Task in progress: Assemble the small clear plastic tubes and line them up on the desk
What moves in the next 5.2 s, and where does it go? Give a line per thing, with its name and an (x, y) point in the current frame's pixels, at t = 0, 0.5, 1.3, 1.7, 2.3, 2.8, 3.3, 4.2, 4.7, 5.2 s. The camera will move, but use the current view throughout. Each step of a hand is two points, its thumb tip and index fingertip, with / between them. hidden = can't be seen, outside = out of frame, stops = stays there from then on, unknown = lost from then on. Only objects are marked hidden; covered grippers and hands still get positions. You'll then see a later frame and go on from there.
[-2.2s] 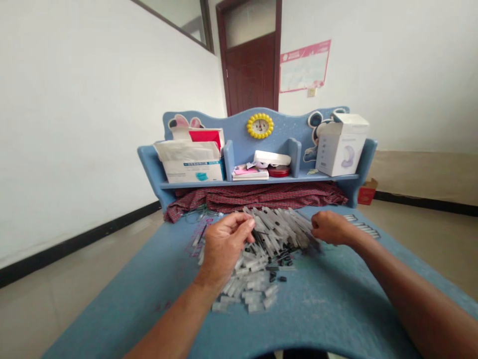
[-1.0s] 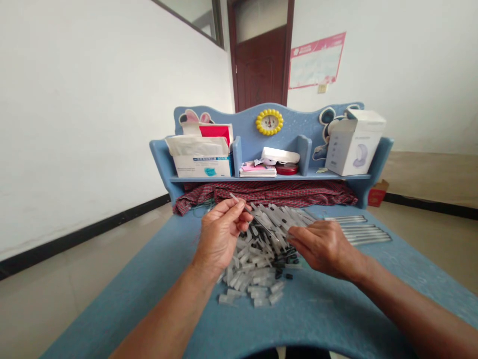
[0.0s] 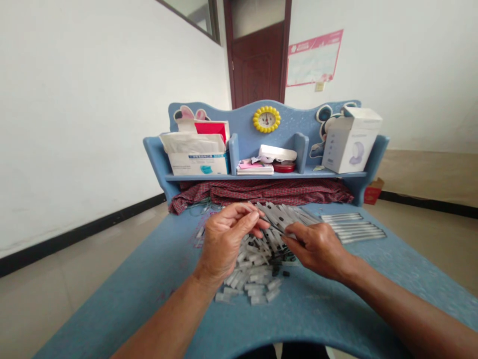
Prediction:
clear plastic pen tube: (261, 217) (276, 230) (290, 247) (269, 226) (284, 231) (286, 237) (286, 239) (290, 247) stops
left hand: (260, 216)/(259, 215) (280, 235)/(280, 226) (292, 254)/(297, 257) (272, 233)/(273, 233) (281, 247)/(281, 247) (284, 254)/(283, 253) (287, 254)/(285, 254) (285, 265)/(282, 263) stops
right hand: (287, 238)/(289, 240) (288, 235)/(287, 236) (295, 227)/(289, 228) (291, 270)/(291, 274) (298, 220)/(296, 221) (296, 219)/(291, 217) (297, 219)/(290, 218) (301, 238)/(305, 241) (296, 239)/(314, 254) (295, 235)/(311, 249)

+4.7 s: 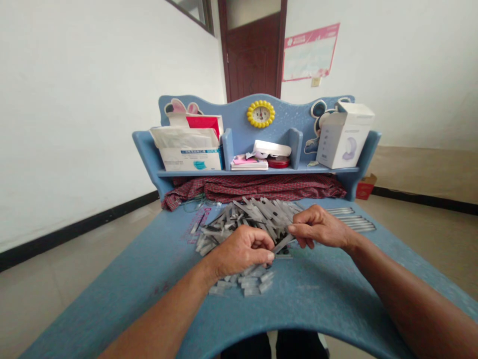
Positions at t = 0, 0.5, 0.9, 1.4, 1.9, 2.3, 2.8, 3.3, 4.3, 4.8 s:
clear plastic pen tube: (282, 243) (282, 242) (282, 241) (281, 241) (282, 242) (282, 242) (282, 242) (280, 239) (281, 233) (287, 225)
small black end plug: hidden hidden hidden hidden hidden hidden hidden hidden (292, 221) (305, 201)
left hand: (276, 260)/(274, 258) (276, 259)/(273, 257) (276, 258)/(273, 255) (276, 257)/(273, 255) (277, 257)/(272, 255) (276, 257)/(273, 255) (277, 257)/(274, 256) (277, 252)/(273, 251) (278, 250)/(276, 248) (271, 242)/(269, 245)
right hand: (287, 233)/(305, 247) (287, 230)/(302, 243) (288, 228)/(304, 243) (289, 233)/(296, 238) (288, 229)/(305, 244) (288, 229)/(299, 241) (286, 235)/(301, 243) (285, 235)/(297, 243) (283, 239)/(281, 241) (293, 214)/(299, 223)

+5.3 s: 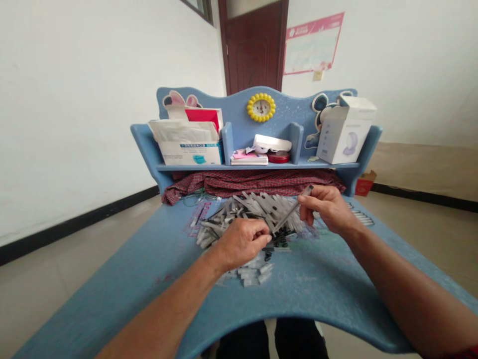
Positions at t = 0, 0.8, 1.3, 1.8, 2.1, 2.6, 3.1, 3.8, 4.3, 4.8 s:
clear plastic pen tube: (291, 211) (293, 213) (294, 213) (292, 213) (291, 220) (289, 225) (290, 237) (288, 239) (287, 238) (290, 224)
small black end plug: (311, 187) (309, 189) (316, 185) (314, 186) (306, 192) (303, 198) (298, 217) (291, 221) (289, 221) (290, 208)
short clear pen cap: hidden hidden (271, 242) (271, 238) (275, 245) (277, 246) (283, 254) (284, 254) (284, 252) (287, 239)
left hand: (268, 239)/(267, 244) (263, 279)/(257, 282) (267, 244)/(262, 250) (270, 240)/(268, 246) (273, 246)/(272, 251) (276, 248)/(275, 250) (281, 259)/(282, 261) (281, 261)/(285, 258) (280, 259)/(284, 257) (275, 247)/(279, 249)
right hand: (297, 200)/(305, 211) (295, 203)/(305, 213) (304, 196)/(308, 205) (301, 198)/(306, 207) (294, 208)/(300, 216) (292, 217)/(294, 223) (293, 235)/(293, 239) (291, 239)/(288, 244) (288, 238)/(288, 243) (286, 225)/(289, 229)

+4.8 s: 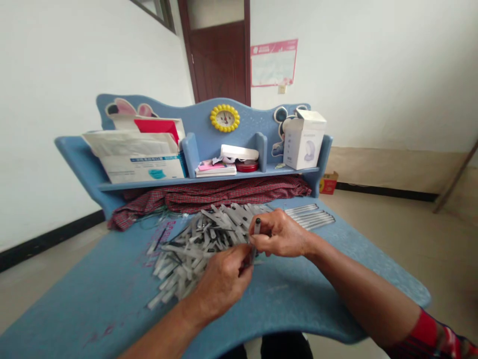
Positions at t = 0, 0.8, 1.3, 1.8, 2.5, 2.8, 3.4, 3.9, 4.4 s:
clear plastic pen tube: (255, 240) (289, 236) (318, 229) (313, 236) (321, 233) stops
short clear pen cap: (252, 257) (275, 249) (306, 233) (305, 236) stops
thin pen ink refill: hidden hidden hidden hidden hidden hidden hidden (254, 218) (255, 253)
left hand: (245, 266)/(249, 268) (250, 268)/(254, 251) (239, 256)/(240, 261) (227, 277)/(227, 281) (217, 269)/(216, 275) (218, 266)/(217, 271) (222, 261)/(219, 267) (218, 241)/(215, 247) (218, 241)/(216, 248)
right hand: (253, 240)/(256, 244) (295, 236)/(293, 232) (325, 230)/(322, 230) (313, 239)/(309, 236) (250, 242)/(247, 239) (255, 241)/(248, 233) (249, 236)/(248, 235) (268, 216)/(269, 222) (263, 230)/(265, 238)

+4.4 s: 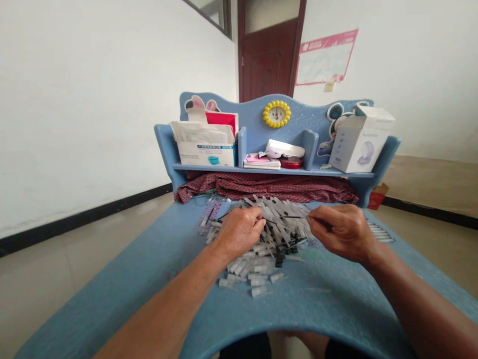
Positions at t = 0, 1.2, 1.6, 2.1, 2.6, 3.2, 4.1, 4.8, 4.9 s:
clear plastic pen tube: hidden hidden hidden (237, 195) (263, 211) (251, 199) (245, 198) stops
left hand: (263, 222)/(260, 228) (255, 210)/(253, 215) (255, 212)/(254, 216) (235, 186)/(233, 192) (267, 211)/(265, 212) (245, 197)/(245, 198) stops
right hand: (314, 220)/(314, 229) (297, 232)/(300, 239) (293, 228)/(294, 242) (283, 243)/(288, 256) (284, 238)/(292, 248) (291, 215)/(287, 211) (293, 217)/(286, 219) stops

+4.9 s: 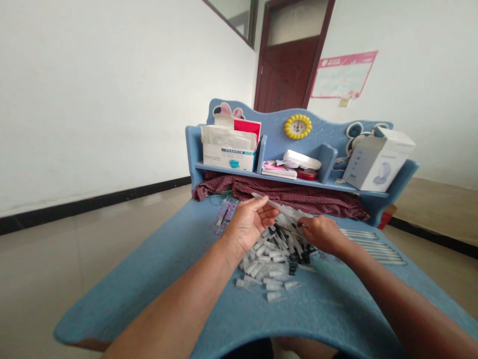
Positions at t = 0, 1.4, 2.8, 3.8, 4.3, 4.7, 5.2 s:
clear plastic pen tube: (270, 202) (272, 207) (282, 220) (281, 218) stops
left hand: (269, 200)/(269, 202) (272, 205)/(271, 208) (274, 210)/(274, 212) (276, 211)/(275, 211) stops

